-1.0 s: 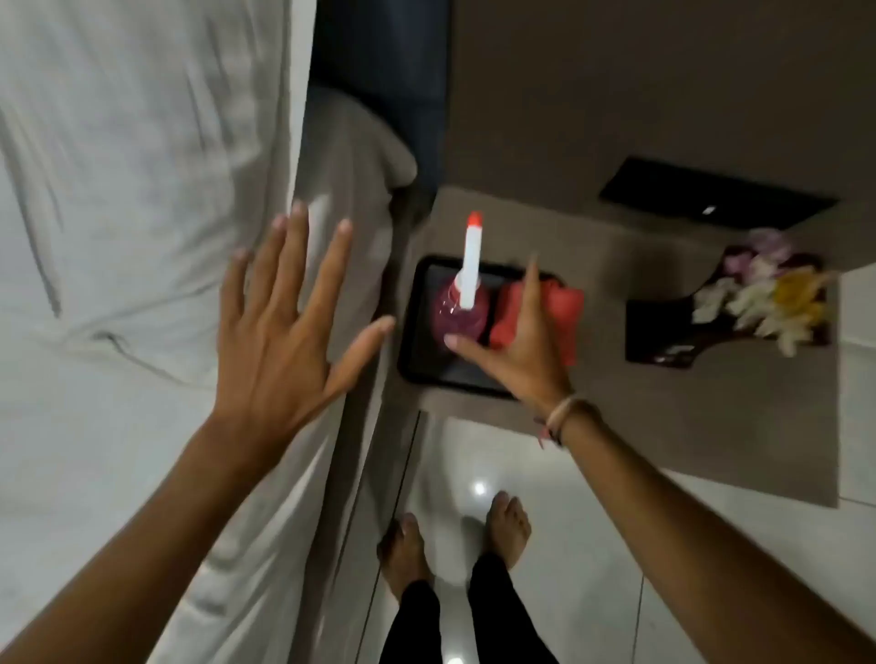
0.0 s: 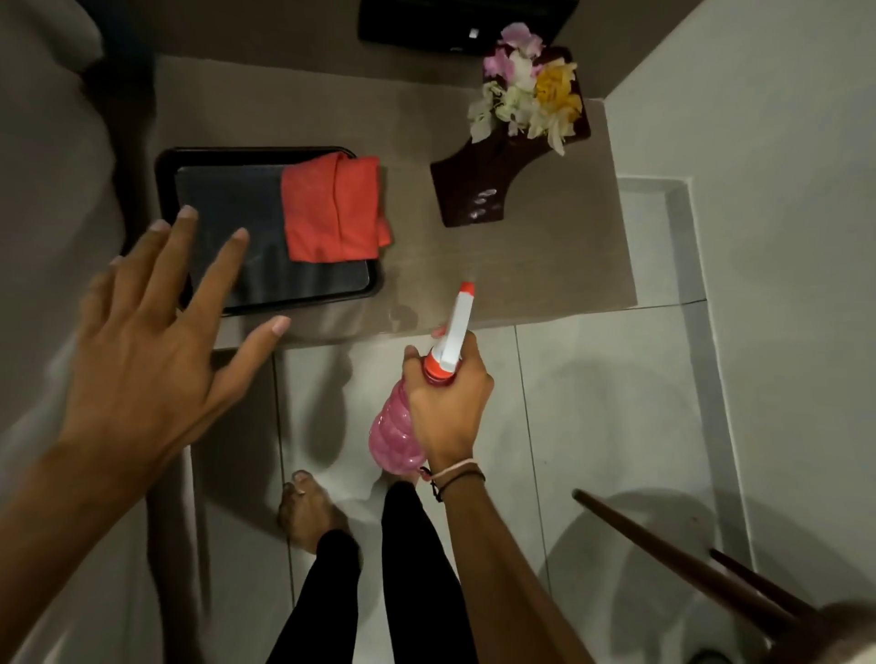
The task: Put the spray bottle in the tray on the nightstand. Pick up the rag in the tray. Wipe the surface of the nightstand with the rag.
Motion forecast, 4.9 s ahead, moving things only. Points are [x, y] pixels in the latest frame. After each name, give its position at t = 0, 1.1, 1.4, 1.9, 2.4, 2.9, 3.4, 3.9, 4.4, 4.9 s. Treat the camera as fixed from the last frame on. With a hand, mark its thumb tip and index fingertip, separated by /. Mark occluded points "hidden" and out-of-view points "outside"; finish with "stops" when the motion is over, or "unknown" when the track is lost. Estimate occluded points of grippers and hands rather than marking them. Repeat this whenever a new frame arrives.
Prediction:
pink spray bottle: [418, 404] [76, 173] [459, 174] stops
red rag: [333, 208] [333, 208] [333, 208] [341, 194] [442, 270] [504, 292] [554, 196] [484, 210] [557, 245] [486, 211]
left hand: [273, 323]/[225, 233] [134, 331]/[72, 277] [301, 299]/[291, 247] [333, 211]/[293, 206] [409, 242]/[400, 214] [589, 130]/[606, 75] [593, 117]/[610, 77] [579, 118]/[602, 73] [589, 118]/[612, 76] [585, 122]/[602, 78]
right hand: [408, 347]/[433, 335] [128, 222]/[187, 117] [372, 233]/[385, 215] [362, 220]/[379, 202] [430, 264]/[418, 247] [522, 286]/[503, 280] [518, 217]/[568, 204] [437, 230]/[493, 207] [541, 253]/[561, 254] [440, 231]/[500, 209]

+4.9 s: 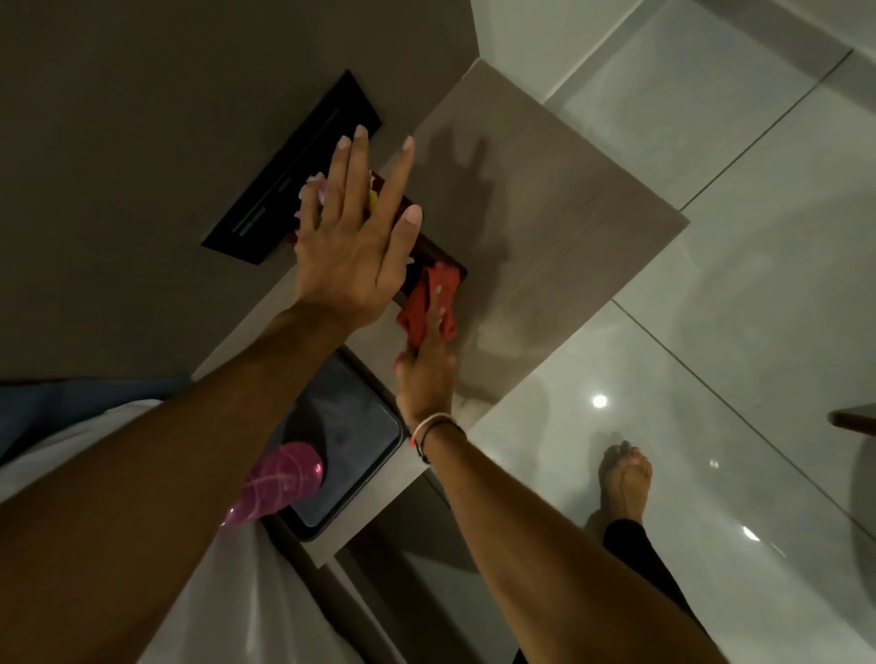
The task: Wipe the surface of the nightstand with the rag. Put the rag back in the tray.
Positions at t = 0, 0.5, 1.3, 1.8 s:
red rag: [430, 304] [467, 246] [510, 299] [460, 374]
left hand: [407, 206]/[395, 142] [403, 203]/[394, 139] [408, 202]/[399, 136] [371, 182]/[362, 128]
right hand: [410, 351]/[443, 288] [464, 274]/[489, 233] [517, 304]/[520, 286] [471, 364]/[458, 346]

